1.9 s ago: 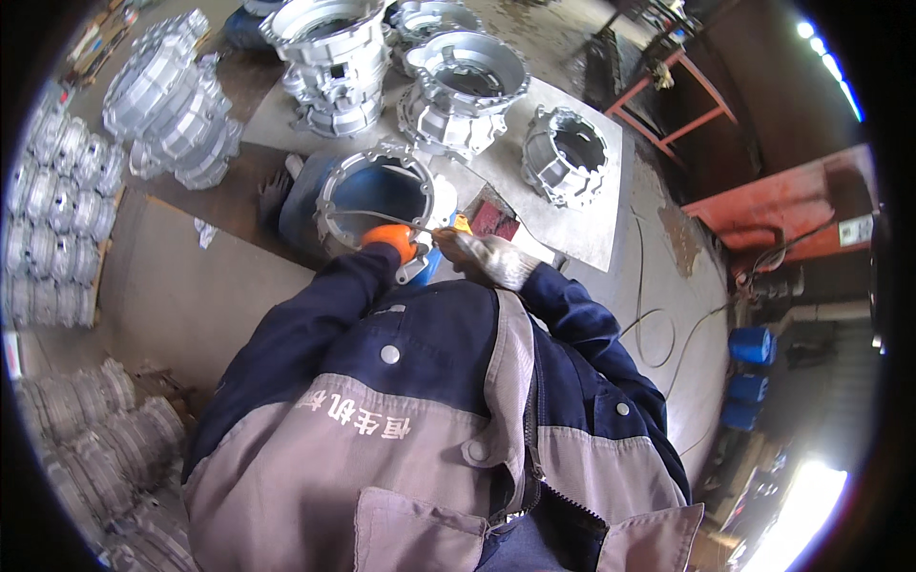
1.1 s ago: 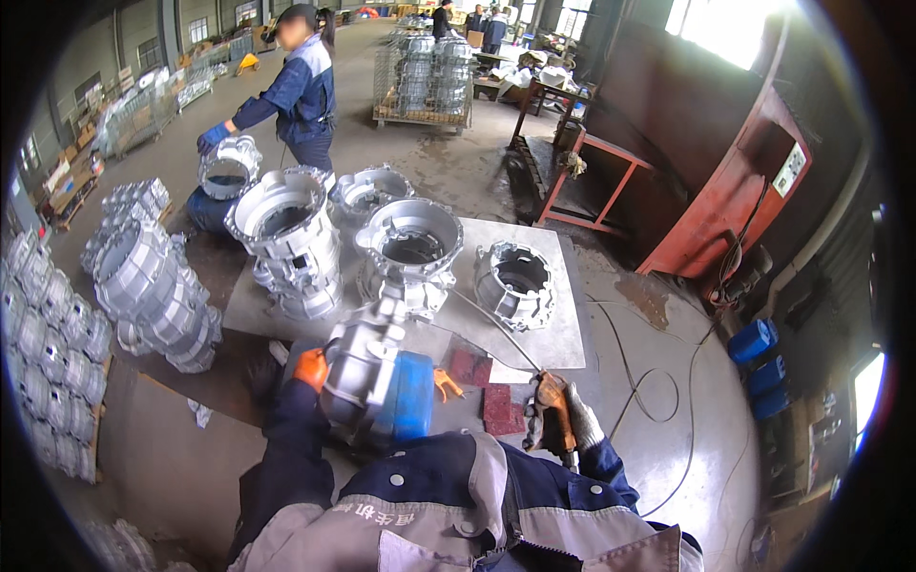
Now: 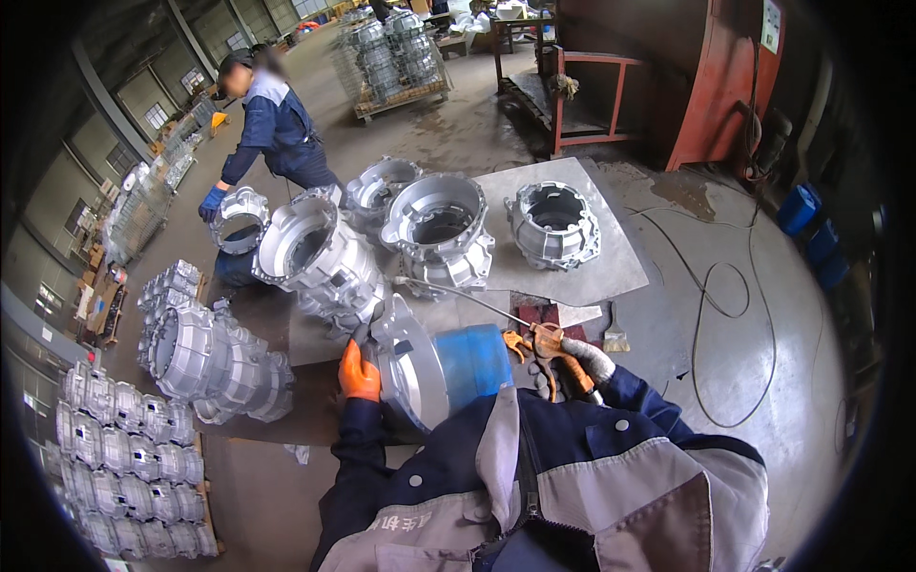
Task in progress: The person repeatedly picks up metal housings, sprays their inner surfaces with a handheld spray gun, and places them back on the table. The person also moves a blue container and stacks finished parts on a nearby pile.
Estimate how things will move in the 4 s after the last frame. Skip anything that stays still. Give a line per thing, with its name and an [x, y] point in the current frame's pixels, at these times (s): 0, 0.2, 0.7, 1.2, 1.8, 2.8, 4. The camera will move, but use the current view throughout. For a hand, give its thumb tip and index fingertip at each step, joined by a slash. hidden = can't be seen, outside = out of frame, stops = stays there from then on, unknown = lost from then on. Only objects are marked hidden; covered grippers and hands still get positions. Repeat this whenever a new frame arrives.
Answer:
orange spray gun with long nozzle: [555, 350] [558, 352] [567, 339] [587, 391] [569, 364] [513, 349] [517, 362]
left hand: [364, 355]/[355, 339] [371, 342]/[354, 328] [355, 344]/[343, 328] [351, 331]/[343, 328] [340, 334]/[333, 331] [369, 332]/[359, 324] [369, 333]/[359, 324]
right hand: [567, 340]/[538, 350] [572, 330]/[541, 347] [574, 319]/[546, 325] [591, 373]/[584, 400] [578, 348]/[563, 376] [510, 327]/[503, 359] [507, 347]/[500, 361]

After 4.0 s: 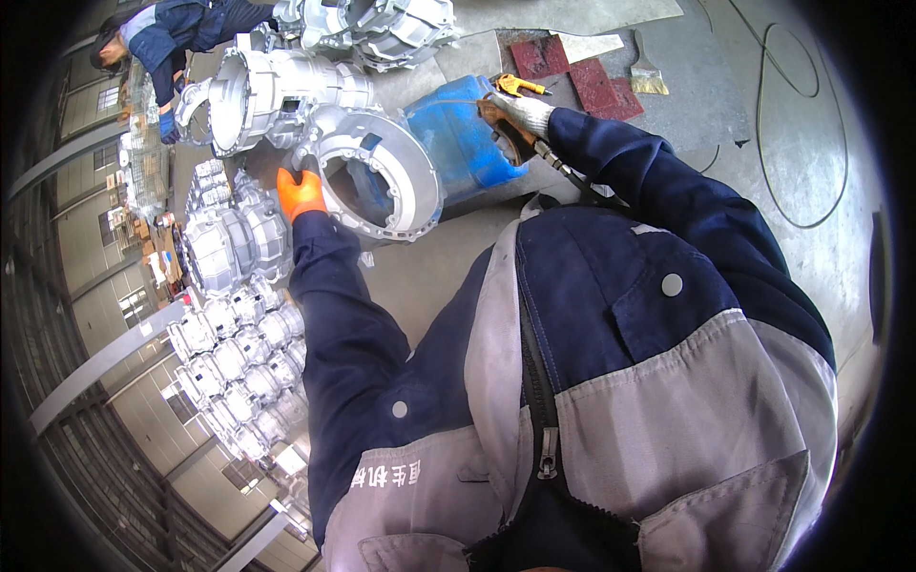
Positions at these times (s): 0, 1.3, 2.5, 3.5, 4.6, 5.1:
orange spray gun with long nozzle: [505, 119] [532, 171] [563, 236] [500, 201] [541, 113] [544, 120]
left hand: [309, 157]/[298, 152] [306, 153]/[296, 159] [305, 141]/[288, 151] [291, 149]/[291, 156] [330, 169]/[316, 149] [320, 175]/[308, 157]
right hand: [485, 103]/[484, 122] [518, 140]/[510, 166] [558, 218]/[553, 240] [502, 201]/[516, 229] [538, 88]/[516, 109] [535, 97]/[515, 107]

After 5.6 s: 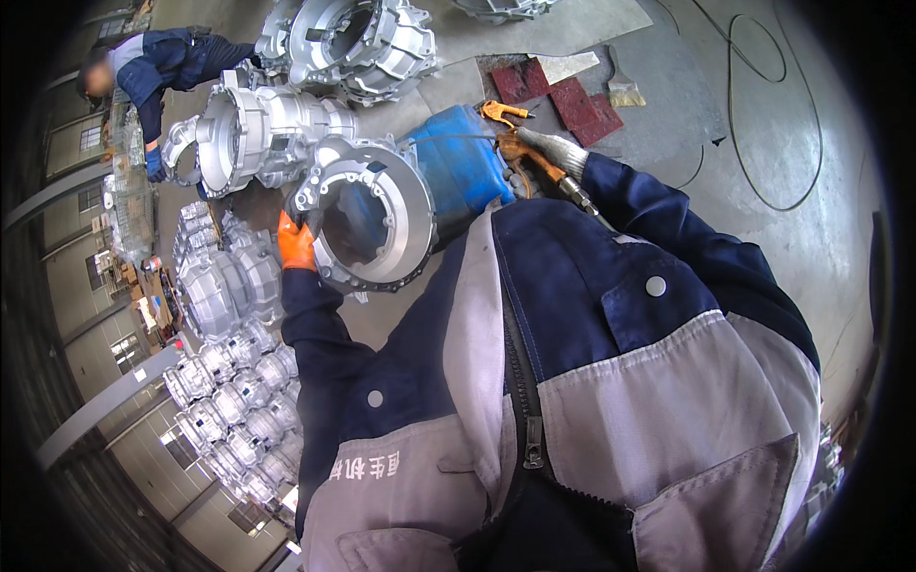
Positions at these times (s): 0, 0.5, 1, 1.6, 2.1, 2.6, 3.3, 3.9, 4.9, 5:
right hand: [518, 127]/[506, 148] [512, 124]/[498, 143] [525, 126]/[508, 143] [520, 126]/[503, 150] [518, 126]/[501, 147] [511, 118]/[492, 132] [520, 129]/[506, 147] [522, 131]/[504, 152] [516, 133]/[503, 153] [517, 125]/[499, 145]

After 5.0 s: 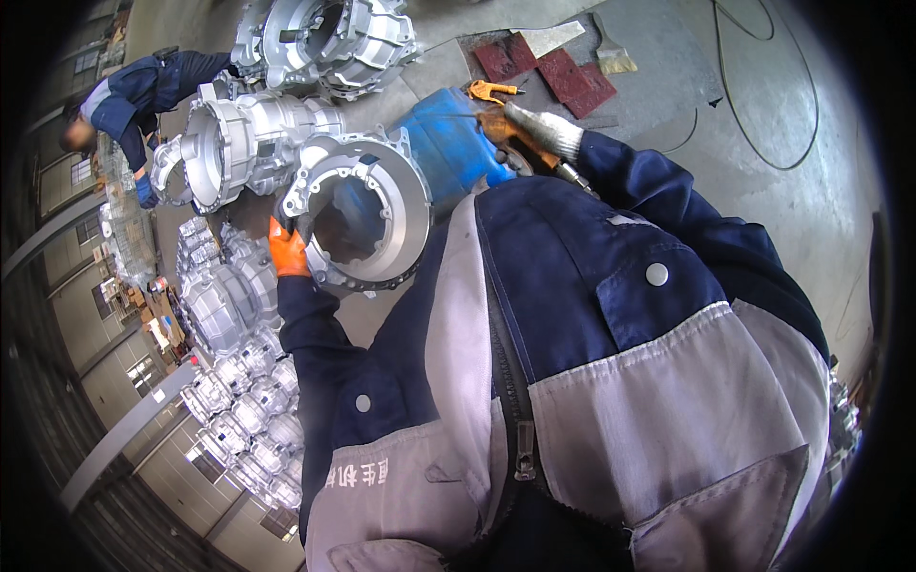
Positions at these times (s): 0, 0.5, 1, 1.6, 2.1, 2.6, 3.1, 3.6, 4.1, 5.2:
orange spray gun with long nozzle: [511, 132] [518, 136] [518, 139] [515, 138] [527, 152] [523, 153] [503, 121] [568, 141] [583, 162] [562, 171]
right hand: [506, 101]/[489, 125] [511, 107]/[498, 126] [516, 111]/[502, 132] [510, 109]/[497, 130] [515, 123]/[502, 145] [509, 130]/[497, 150] [494, 102]/[483, 125] [554, 110]/[555, 150] [568, 137]/[566, 167] [540, 143]/[546, 176]

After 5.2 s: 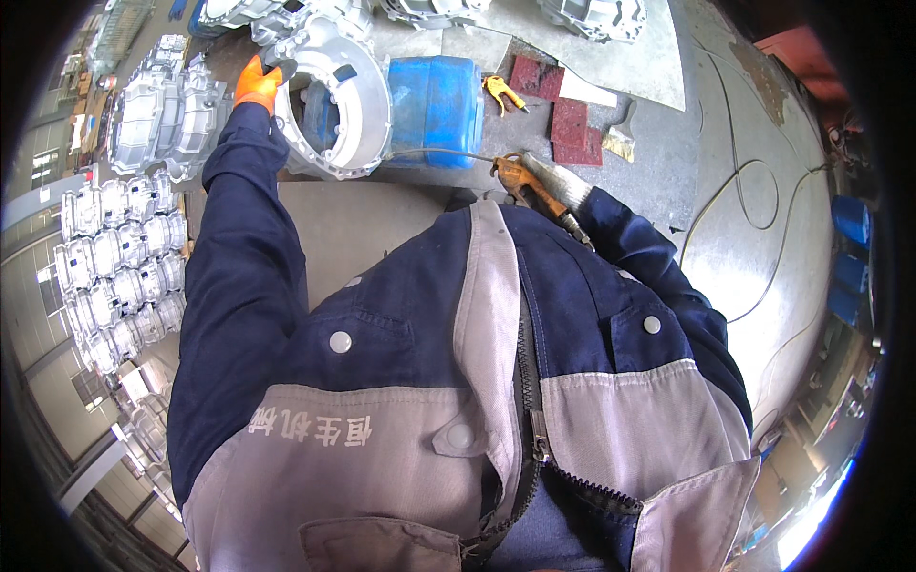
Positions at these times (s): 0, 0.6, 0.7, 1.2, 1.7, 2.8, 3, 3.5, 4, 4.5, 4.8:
orange spray gun with long nozzle: [524, 180] [528, 175] [521, 162] [490, 146] [507, 190] [511, 195] [507, 194] [510, 188] [508, 192] [502, 189] [501, 173]
left hand: [289, 63]/[282, 51] [288, 66]/[280, 49] [285, 64]/[280, 50] [256, 67]/[259, 57] [265, 71]/[261, 61] [264, 70]/[261, 57] [264, 71]/[262, 58] [265, 71]/[263, 62] [268, 71]/[265, 59] [268, 72]/[265, 60] [274, 73]/[274, 60]
right hand: [524, 147]/[507, 176] [531, 144]/[508, 171] [528, 132]/[502, 156] [507, 126]/[478, 144] [513, 167]/[495, 180] [514, 183]/[496, 183] [514, 175]/[493, 180] [517, 164]/[492, 174] [513, 164]/[491, 182] [506, 162]/[486, 178] [505, 149]/[483, 159]

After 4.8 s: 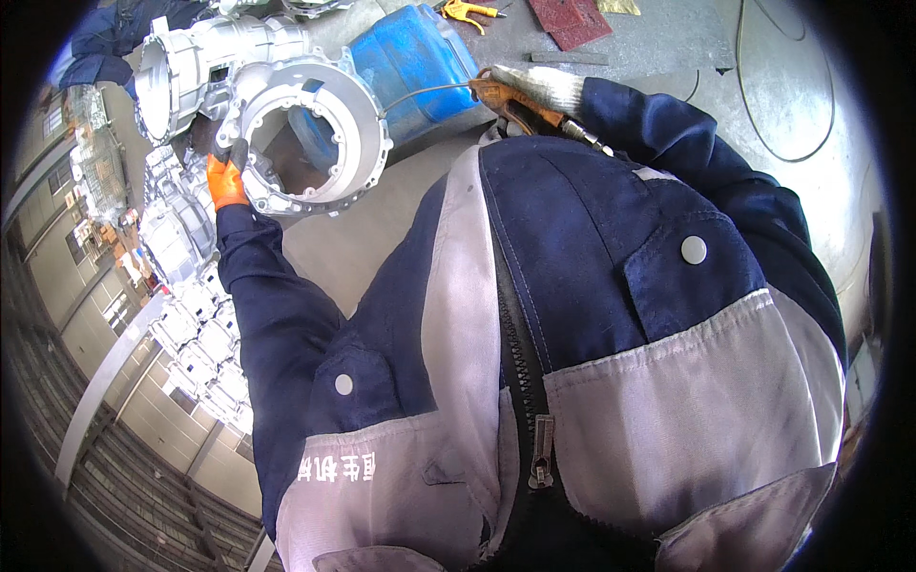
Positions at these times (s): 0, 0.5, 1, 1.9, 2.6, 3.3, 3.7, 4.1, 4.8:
silver metal housing: [305, 137] [305, 135] [303, 136] [303, 137] [303, 136] [304, 135] [306, 133] [321, 119] [334, 118]
orange spray gun with long nozzle: [507, 99] [502, 90] [498, 90] [494, 92] [461, 45] [438, 29] [436, 26] [505, 63] [547, 56]
left hand: [240, 147]/[233, 136] [237, 148]/[229, 135] [236, 150]/[228, 136] [238, 148]/[229, 134] [239, 145]/[232, 132] [242, 143]/[234, 132] [238, 143]/[234, 133] [250, 140]/[242, 151] [286, 148]/[294, 141]
right hand: [495, 73]/[482, 94] [491, 64]/[484, 86] [485, 63]/[479, 87] [483, 63]/[477, 91] [450, 20]/[444, 39] [424, 11]/[419, 33] [429, 1]/[414, 32] [477, 44]/[494, 53] [536, 22]/[517, 41]

